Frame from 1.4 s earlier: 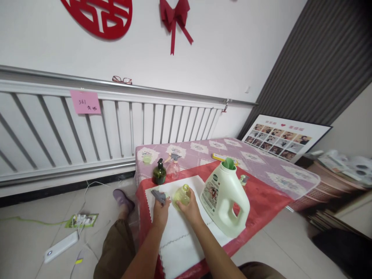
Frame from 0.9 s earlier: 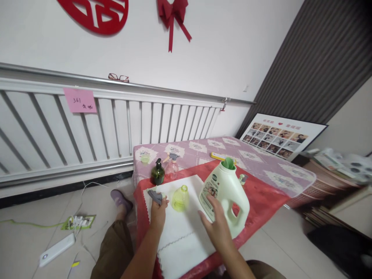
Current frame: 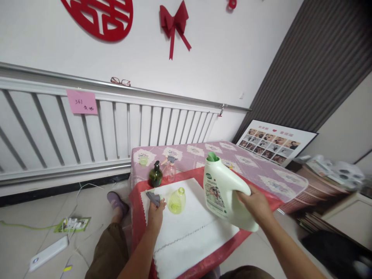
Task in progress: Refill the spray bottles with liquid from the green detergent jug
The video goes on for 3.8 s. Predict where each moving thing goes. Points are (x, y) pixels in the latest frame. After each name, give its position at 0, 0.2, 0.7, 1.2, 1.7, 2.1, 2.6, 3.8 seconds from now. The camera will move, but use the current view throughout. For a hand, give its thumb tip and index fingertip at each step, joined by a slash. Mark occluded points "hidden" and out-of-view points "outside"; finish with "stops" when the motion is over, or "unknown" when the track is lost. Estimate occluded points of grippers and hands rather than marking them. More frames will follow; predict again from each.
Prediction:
pale green detergent jug: (226, 194) (230, 195) (230, 203) (232, 203) (234, 200) (233, 199) (233, 198) (233, 196)
right hand: (237, 190)/(236, 187) (242, 187)/(237, 182) (240, 192)/(236, 189) (237, 190)/(232, 184) (235, 186)/(230, 183) (233, 185)/(227, 180) (231, 184)/(226, 179) (230, 181)/(227, 178)

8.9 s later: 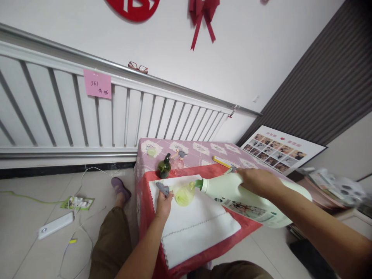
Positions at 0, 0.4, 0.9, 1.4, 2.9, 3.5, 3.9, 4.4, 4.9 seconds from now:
pale green detergent jug: (248, 198) (247, 198) (248, 197) (248, 197) (249, 199) (249, 198) (250, 198) (244, 203) (235, 202)
right hand: (245, 182)/(241, 180) (245, 182)/(241, 179) (245, 182)/(241, 179) (245, 183)/(241, 179) (246, 182)/(241, 179) (246, 182)/(241, 178) (246, 183)/(241, 179) (248, 190)/(242, 185) unknown

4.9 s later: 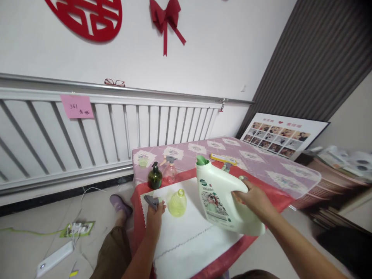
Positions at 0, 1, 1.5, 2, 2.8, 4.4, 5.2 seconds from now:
pale green detergent jug: (229, 203) (218, 200) (220, 202) (220, 201) (217, 199) (217, 191) (217, 191)
grey trigger spray head: (152, 201) (146, 204) (183, 154) (200, 144) (166, 171) (180, 186) (183, 187)
left hand: (163, 201)/(159, 199) (156, 202)/(152, 202) (197, 158)/(186, 154) (214, 149)/(204, 146) (177, 176)/(171, 174) (181, 195)/(181, 191) (181, 200)/(182, 191)

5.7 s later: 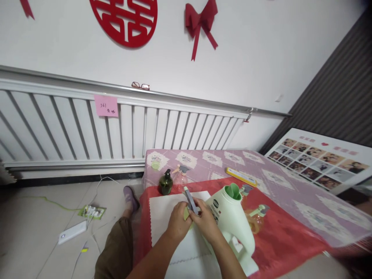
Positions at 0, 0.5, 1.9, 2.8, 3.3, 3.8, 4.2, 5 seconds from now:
right hand: (191, 211)/(188, 199) (193, 212)/(188, 206) (191, 212)/(190, 209) (191, 211)/(190, 207) (190, 209)/(191, 208) (191, 211)/(189, 208) (190, 210)/(191, 209) (190, 210)/(192, 212)

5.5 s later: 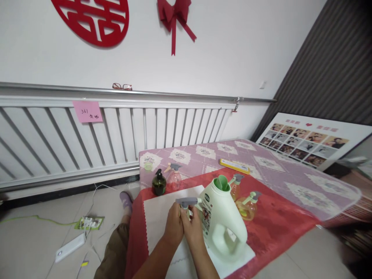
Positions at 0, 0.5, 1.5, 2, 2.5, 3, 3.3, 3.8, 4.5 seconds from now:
left hand: (183, 209)/(185, 209) (183, 209)/(182, 201) (180, 207)/(184, 201) (181, 214)/(178, 200) (186, 210)/(178, 201) (184, 206)/(184, 203) (181, 204)/(181, 201) (187, 209)/(184, 203) (185, 206)/(185, 200)

